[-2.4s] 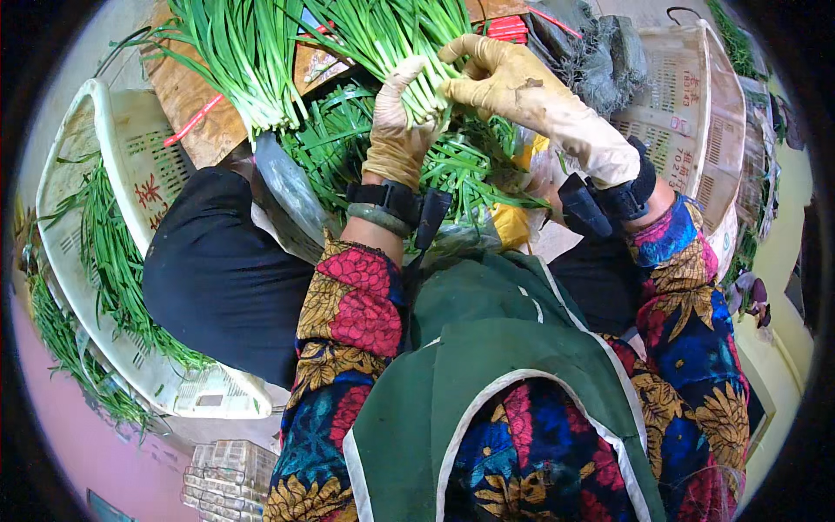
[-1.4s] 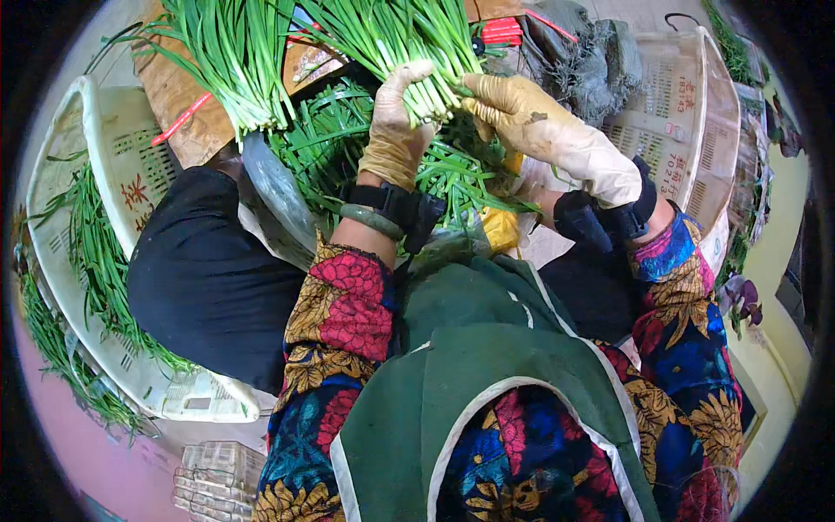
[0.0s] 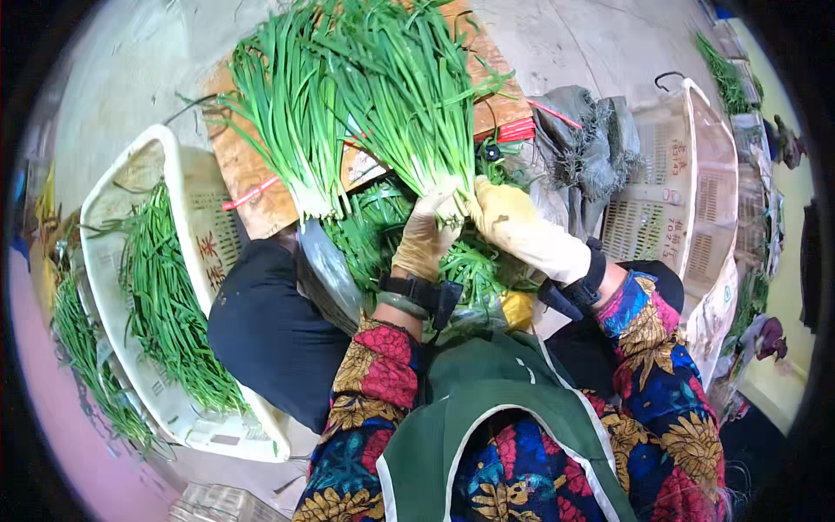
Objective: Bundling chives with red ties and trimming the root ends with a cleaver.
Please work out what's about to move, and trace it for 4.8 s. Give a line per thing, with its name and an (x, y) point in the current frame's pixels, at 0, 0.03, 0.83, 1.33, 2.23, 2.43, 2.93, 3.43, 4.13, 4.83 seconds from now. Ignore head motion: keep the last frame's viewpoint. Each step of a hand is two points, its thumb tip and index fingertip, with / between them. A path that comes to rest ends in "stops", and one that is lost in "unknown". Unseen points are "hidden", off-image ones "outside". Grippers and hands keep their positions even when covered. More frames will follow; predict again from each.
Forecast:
bunch of green chives: (411, 111) (412, 109) (438, 97) (458, 96) (429, 117) (424, 119) (488, 130) (504, 65) (273, 63) (306, 132)
left hand: (450, 183)/(467, 170) (451, 184)/(469, 171) (444, 182)/(444, 177) (441, 180)/(445, 178) (421, 184)/(431, 178) (417, 186)/(425, 182) (436, 197)/(456, 171) (407, 113)/(417, 110) (241, 126)/(219, 95) (307, 177)/(249, 180)
right hand: (466, 197)/(479, 197) (466, 200)/(479, 200) (488, 186)/(489, 207) (468, 118)/(461, 120) (496, 198)/(483, 196) (578, 185)/(561, 182) (512, 146)/(470, 161) (512, 109)/(474, 122) (364, 175)/(343, 189) (351, 170)/(349, 166)

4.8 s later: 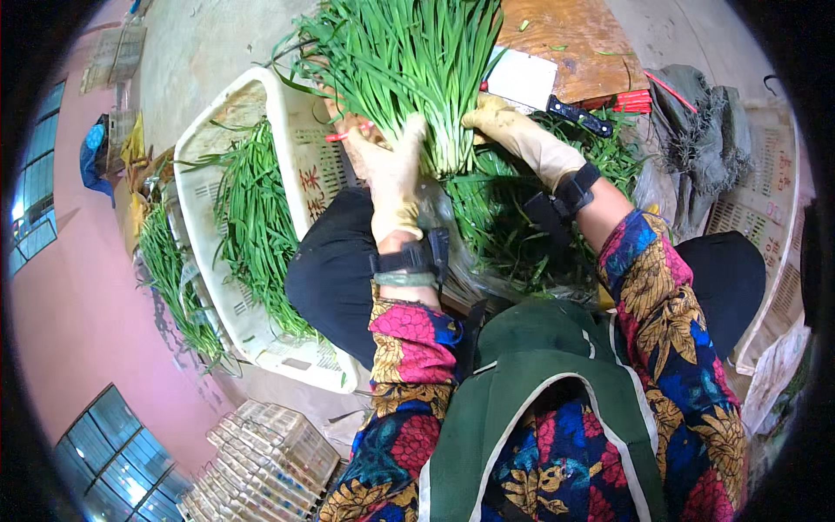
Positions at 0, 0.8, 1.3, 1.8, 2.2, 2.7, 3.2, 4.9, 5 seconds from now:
bunch of green chives: (417, 76) (393, 80) (403, 75) (402, 94) (408, 106) (398, 96) (398, 96) (403, 77) (400, 79)
left hand: (418, 119)/(357, 119) (374, 117)/(377, 114) (382, 112)/(367, 115) (385, 116)/(370, 116) (401, 112)/(376, 114) (342, 128)/(364, 137) (327, 134)/(335, 137) (440, 105)/(356, 112) (438, 106)/(353, 113)
right hand: (464, 118)/(462, 115) (434, 119)/(453, 110) (458, 99)/(478, 95) (402, 121)/(411, 106) (421, 121)/(425, 118) (490, 99)/(497, 102) (460, 77)/(458, 83) (450, 69)/(452, 63) (444, 77)/(447, 68)

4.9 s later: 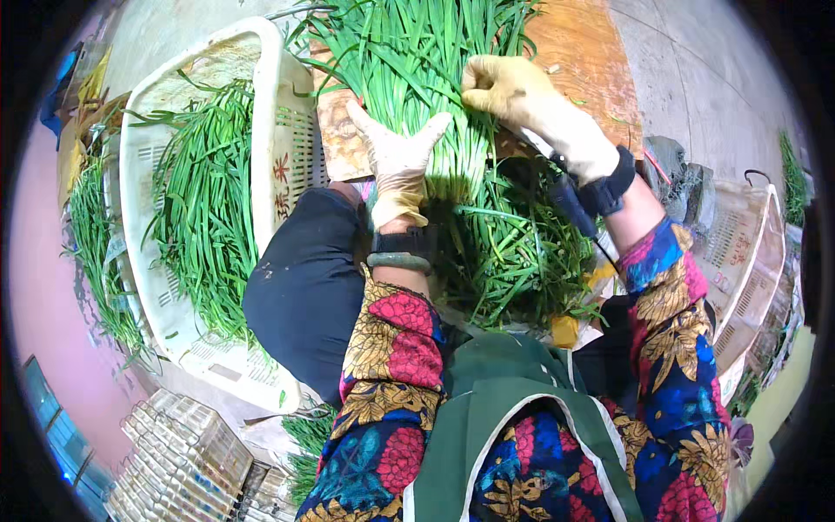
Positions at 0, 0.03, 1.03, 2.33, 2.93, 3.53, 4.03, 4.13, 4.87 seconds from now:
bunch of green chives: (424, 81) (420, 82) (441, 93) (441, 95) (436, 91) (442, 79) (428, 62) (432, 68) (491, 91)
red tie: hidden hidden (512, 119) (502, 113) (364, 87) hidden hidden hidden (407, 82)
left hand: (450, 122)/(352, 102) (448, 122)/(349, 102) (444, 123)/(356, 94) (435, 110)/(389, 86) (427, 113)/(381, 92) (431, 111)/(377, 92) (413, 80)/(399, 92) (431, 85)/(417, 96) (502, 87)/(445, 44)
right hand: (476, 90)/(479, 83) (469, 96)/(473, 87) (531, 100)/(535, 94) (508, 96)/(499, 100) (495, 120)/(487, 113) (491, 105)/(474, 118) (455, 79)/(440, 86) (443, 88)/(432, 95) (495, 131)/(476, 97)

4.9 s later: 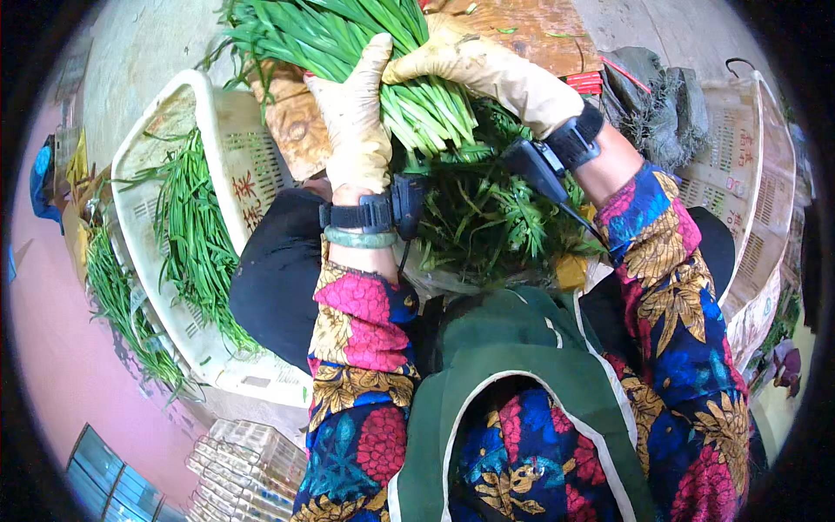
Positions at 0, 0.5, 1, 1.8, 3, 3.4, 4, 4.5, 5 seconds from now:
bunch of green chives: (372, 52) outside outside (370, 62) (381, 47) (382, 41) (378, 36) (368, 34) (345, 27)
red tie: (309, 76) (338, 17) outside (339, 54) (439, 43) (443, 45) (428, 65) (359, 54) (362, 57)
left hand: (391, 44)/(338, 28) (489, 1)/outside outside (408, 102)/(327, 65) (411, 94)/(322, 72) (418, 95)/(323, 75) (413, 90)/(321, 71) (414, 94)/(334, 66) (415, 76)/(343, 62)
right hand: (390, 86)/(375, 63) (501, 13)/(495, 0) (479, 16)/(464, 22) (389, 74)/(375, 73) (413, 102)/(418, 116) (415, 113)/(417, 115) (437, 62)/(450, 56) (407, 70)/(423, 77) (374, 56)/(394, 46)

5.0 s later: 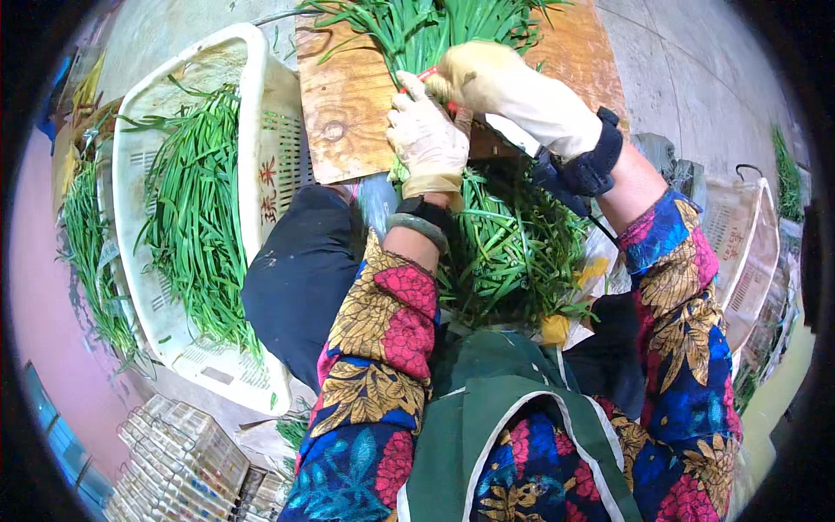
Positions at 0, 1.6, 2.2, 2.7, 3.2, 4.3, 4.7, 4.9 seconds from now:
bunch of green chives: (428, 39) (424, 65) (430, 53) (435, 73) (435, 73) (448, 92) (477, 65) (477, 64)
red tie: (428, 74) (450, 97) (464, 103) (448, 112) (457, 117) (437, 107) (444, 97) (454, 108)
left hand: (469, 110)/(406, 72) (472, 109)/(409, 78) (453, 99)/(449, 96) (436, 105)/(428, 101) (445, 112)/(437, 111) (438, 99)/(426, 106) (444, 102)/(440, 105) (452, 121)/(450, 112)
right hand: (443, 79)/(463, 76) (453, 86)/(462, 94) (437, 97)/(445, 91) (439, 97)/(445, 94) (460, 109)/(463, 108) (454, 116)/(455, 114) (467, 117)/(471, 116) (476, 121)/(491, 123)

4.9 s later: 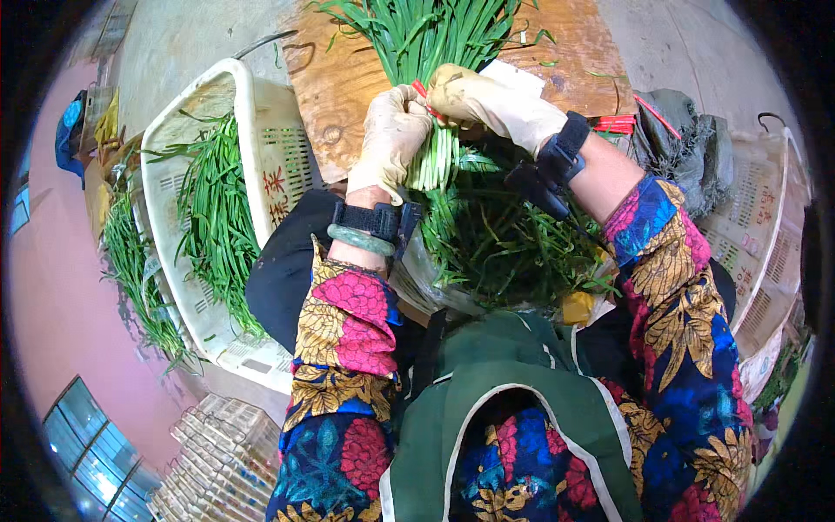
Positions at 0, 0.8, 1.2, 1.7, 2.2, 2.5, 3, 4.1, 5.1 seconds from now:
bunch of green chives: (428, 50) (408, 46) (443, 24) (429, 48) (448, 68) (405, 106) (404, 115) (401, 83) (438, 62)
red tie: (424, 97) (425, 109) (447, 105) (421, 101) (399, 139) (387, 161) (399, 161) hidden (424, 138)
left hand: (427, 109)/(425, 101) (434, 121)/(423, 100) (417, 111)/(417, 102) (408, 97)/(398, 93) (424, 76)/(418, 68) (325, 111)/(320, 106) (399, 162)/(394, 160) (429, 148)/(397, 148) (448, 148)/(395, 115)
right hand: (443, 105)/(464, 103) (430, 94)/(439, 112) (427, 91)/(429, 108) (430, 108)/(438, 105) (413, 154)/(426, 155) (398, 158)/(410, 155) (413, 165)/(413, 156) (390, 140)/(388, 118) (504, 116)/(505, 109)

